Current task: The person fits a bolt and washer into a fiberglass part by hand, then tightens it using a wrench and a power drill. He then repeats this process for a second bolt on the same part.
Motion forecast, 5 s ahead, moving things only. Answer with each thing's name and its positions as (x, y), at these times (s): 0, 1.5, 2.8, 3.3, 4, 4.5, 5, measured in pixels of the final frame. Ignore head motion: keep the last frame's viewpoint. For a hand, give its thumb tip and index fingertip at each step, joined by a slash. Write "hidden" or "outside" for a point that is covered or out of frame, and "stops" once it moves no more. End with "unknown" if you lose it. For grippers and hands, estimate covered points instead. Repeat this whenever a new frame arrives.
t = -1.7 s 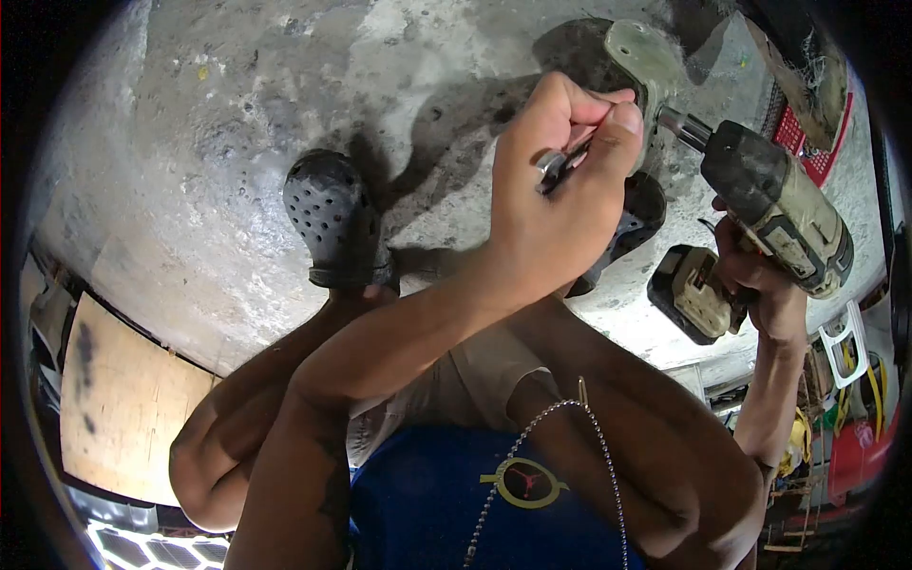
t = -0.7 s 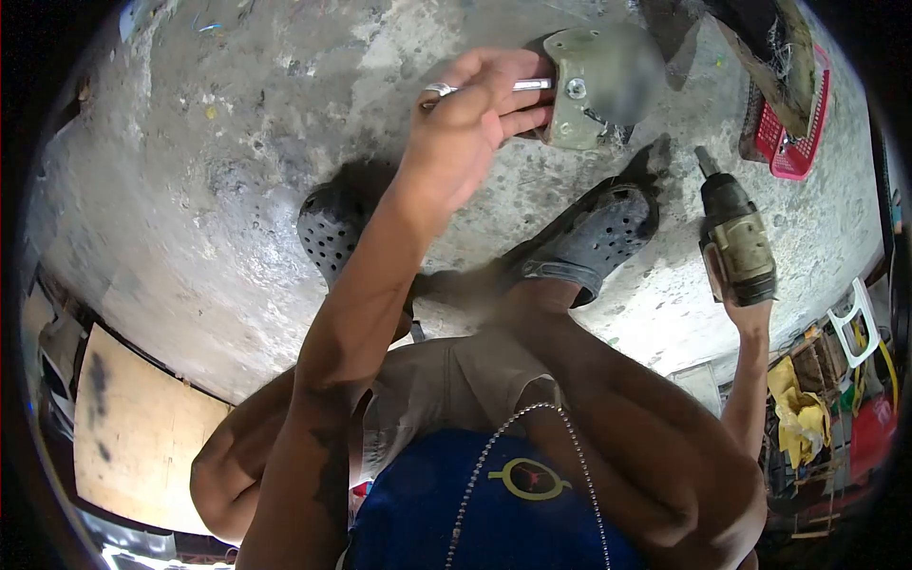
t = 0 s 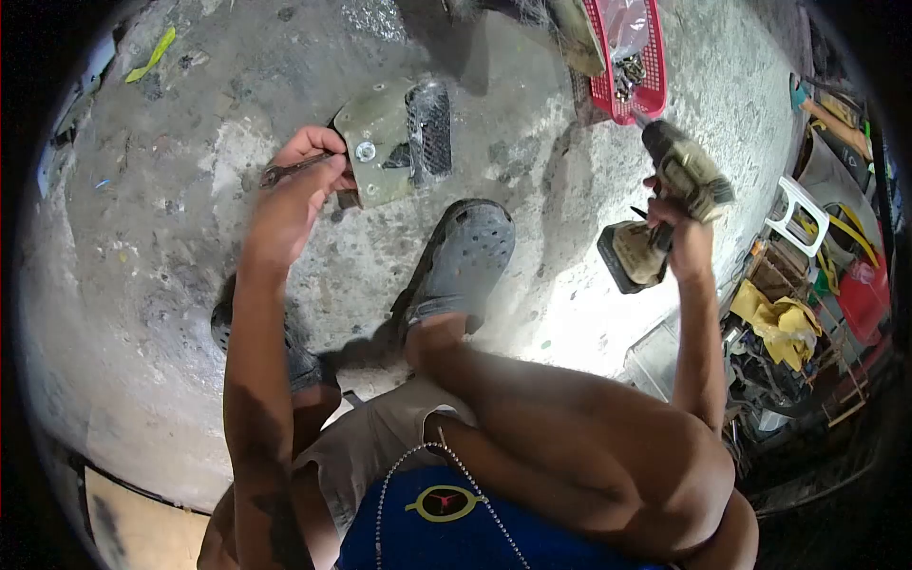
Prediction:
cordless power drill: (677, 192) (711, 219) (614, 221) stops
gray-green fiberglass part with black patch: (395, 140) (455, 160) (470, 152) (467, 154) stops
small steel wrench: (298, 167) (489, 262) (471, 237) (483, 239) (496, 249) (502, 231) (486, 240)
left hand: (339, 156)/(341, 145) (485, 213)/(486, 195) (496, 203)/(481, 189) (506, 195)/(487, 184) (510, 206)/(506, 193) (507, 197)/(490, 196) (500, 202)/(494, 174)
right hand: (655, 202)/(657, 175) (737, 219)/(690, 174) (504, 208)/(512, 188) (513, 205)/(522, 193) (533, 207)/(528, 177) (528, 206)/(523, 184) (528, 207)/(529, 177)

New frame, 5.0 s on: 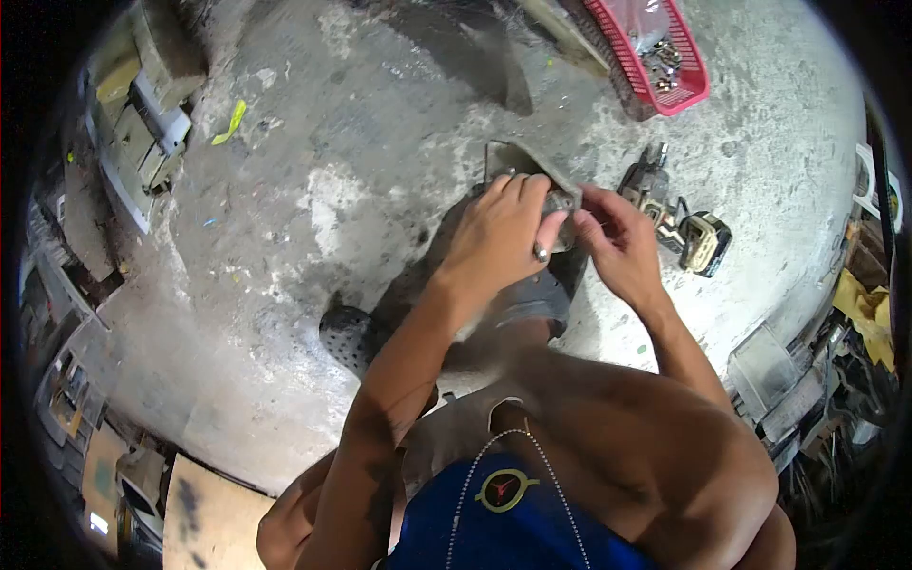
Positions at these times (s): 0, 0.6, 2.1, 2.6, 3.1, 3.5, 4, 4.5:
cordless power drill: (667, 214) (667, 214) hidden hidden hidden (778, 247) (353, 281) (374, 266)
gray-green fiberglass part with black patch: (534, 171) (555, 177) hidden hidden (557, 168) stops
gray-green fiberglass part with black patch: hidden hidden hidden hidden (67, 416) (185, 323) (227, 272) (242, 261)
small steel wrench: (542, 248) (560, 208) hidden hidden hidden (656, 86) stops
left hand: (554, 212)/(543, 188) (522, 185)/(556, 192) unknown
right hand: (582, 213)/(581, 184) (658, 146)/(671, 111) unknown

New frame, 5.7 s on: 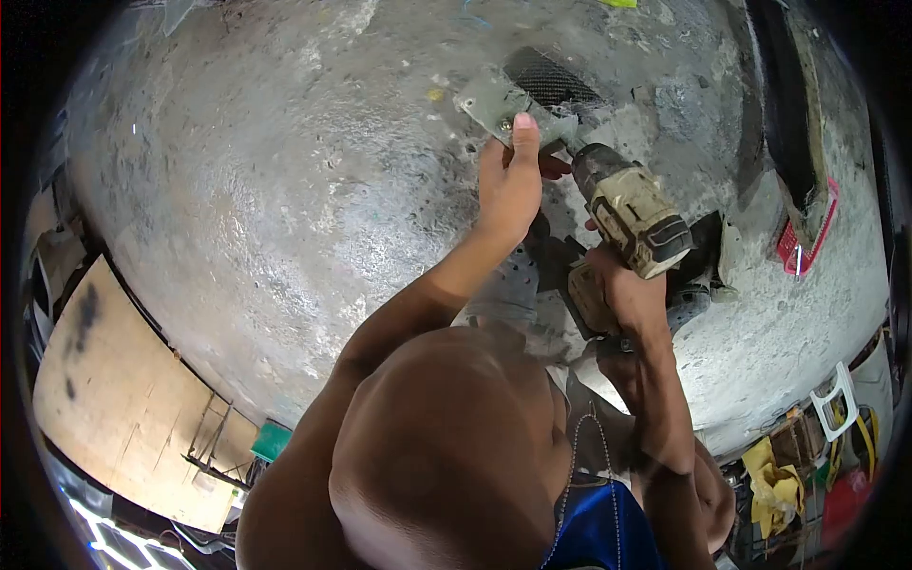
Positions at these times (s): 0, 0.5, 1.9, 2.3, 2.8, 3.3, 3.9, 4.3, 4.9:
cordless power drill: (630, 221) (619, 226) (603, 264) (585, 270) (593, 272) (634, 283) (647, 279) (641, 293) (662, 325)
gray-green fiberglass part with black patch: (530, 100) (527, 103) (560, 124) (559, 126) (561, 128) (566, 128) (594, 147) (614, 142) (618, 151)
left hand: (526, 110)/(543, 131) (523, 108)/(538, 130) (552, 127)/(566, 142) (545, 126)/(562, 142) (553, 134)/(568, 150) (583, 160)/(575, 158) (557, 138)/(573, 151) (567, 144)/(593, 158) (571, 141)/(603, 157)
right hand: (596, 249)/(598, 224) (587, 253)/(591, 225) (578, 301)/(586, 268) (561, 298)/(573, 261) (572, 294)/(586, 256) (609, 309)/(616, 281) (604, 312)/(612, 291) (606, 323)/(609, 309) (609, 341)/(610, 331)

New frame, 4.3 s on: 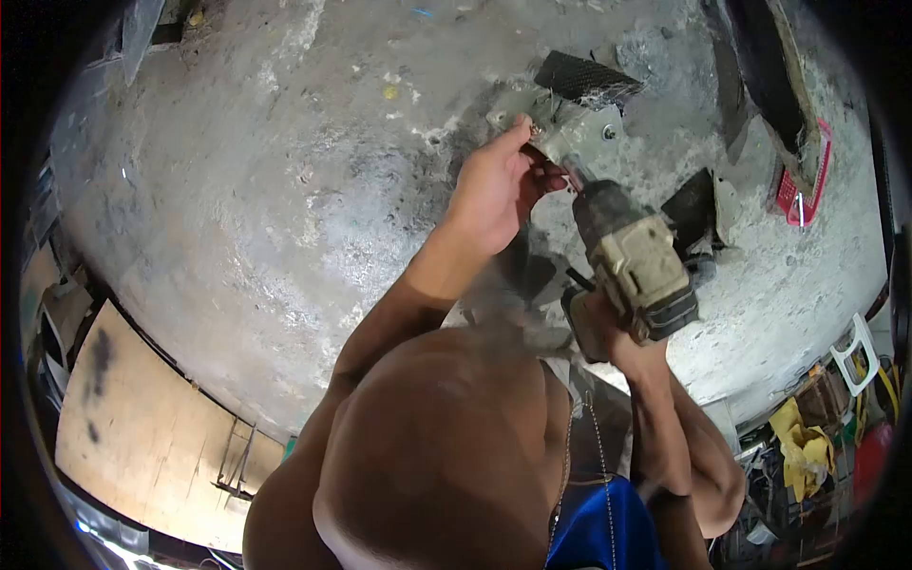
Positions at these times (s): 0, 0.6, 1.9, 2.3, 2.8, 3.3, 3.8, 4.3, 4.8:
cordless power drill: (631, 264) (661, 295) (642, 240) (660, 247) (662, 259) (666, 244) (654, 248) (649, 257) (667, 270)
gray-green fiberglass part with black patch: (573, 107) (579, 115) (571, 117) (576, 120) (578, 120) (577, 119) (561, 115) (558, 116) (553, 94)
left hand: (522, 117)/(555, 127) (526, 114)/(565, 125) (545, 171)/(546, 154) (554, 171)/(565, 160) (568, 190)/(566, 167) (579, 150)/(579, 142) (546, 136)/(552, 128) (542, 139)/(551, 124) (535, 114)/(542, 112)
right hand: (597, 300)/(599, 285) (606, 319)/(606, 308) (611, 280)/(603, 245) (623, 285)/(620, 245) (630, 291)/(630, 257) (635, 274)/(631, 241) (617, 281)/(615, 253) (614, 289)/(613, 265) (625, 308)/(630, 273)

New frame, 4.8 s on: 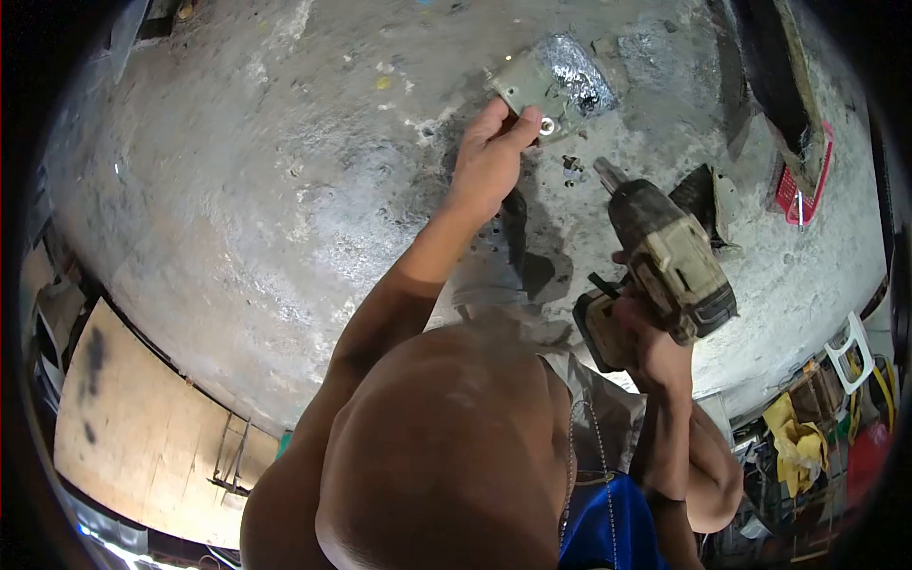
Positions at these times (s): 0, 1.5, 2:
cordless power drill: (667, 268) (628, 263) (641, 258)
gray-green fiberglass part with black patch: (553, 85) (566, 83) (597, 118)
left hand: (534, 105)/(541, 103) (552, 123)/(539, 129) (522, 123)/(563, 110)
right hand: (624, 306)/(629, 270) (593, 288)/(603, 264) (604, 281)/(611, 259)

